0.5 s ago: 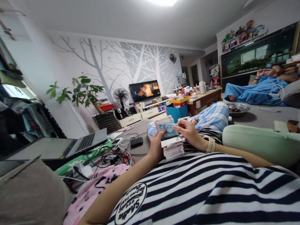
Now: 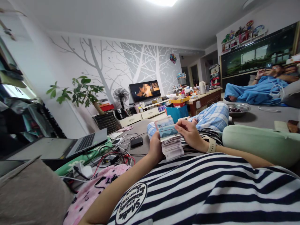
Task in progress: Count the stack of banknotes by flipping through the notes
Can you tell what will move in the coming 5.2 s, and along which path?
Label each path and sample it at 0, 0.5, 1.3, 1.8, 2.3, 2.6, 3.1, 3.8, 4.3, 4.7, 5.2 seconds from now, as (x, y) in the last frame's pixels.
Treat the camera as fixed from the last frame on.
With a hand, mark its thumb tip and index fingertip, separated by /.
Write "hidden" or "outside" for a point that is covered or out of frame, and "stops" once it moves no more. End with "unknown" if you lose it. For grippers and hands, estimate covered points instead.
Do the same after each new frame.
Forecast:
left hand: (165, 132)/(168, 133) (165, 132)/(167, 132) (166, 130)/(168, 128) (167, 130)/(169, 127) (164, 128)/(168, 126) (164, 130)/(167, 127) (167, 130)/(169, 129) (168, 130)/(170, 128) (169, 131)/(170, 128) (169, 131)/(170, 129) (169, 134)/(168, 132)

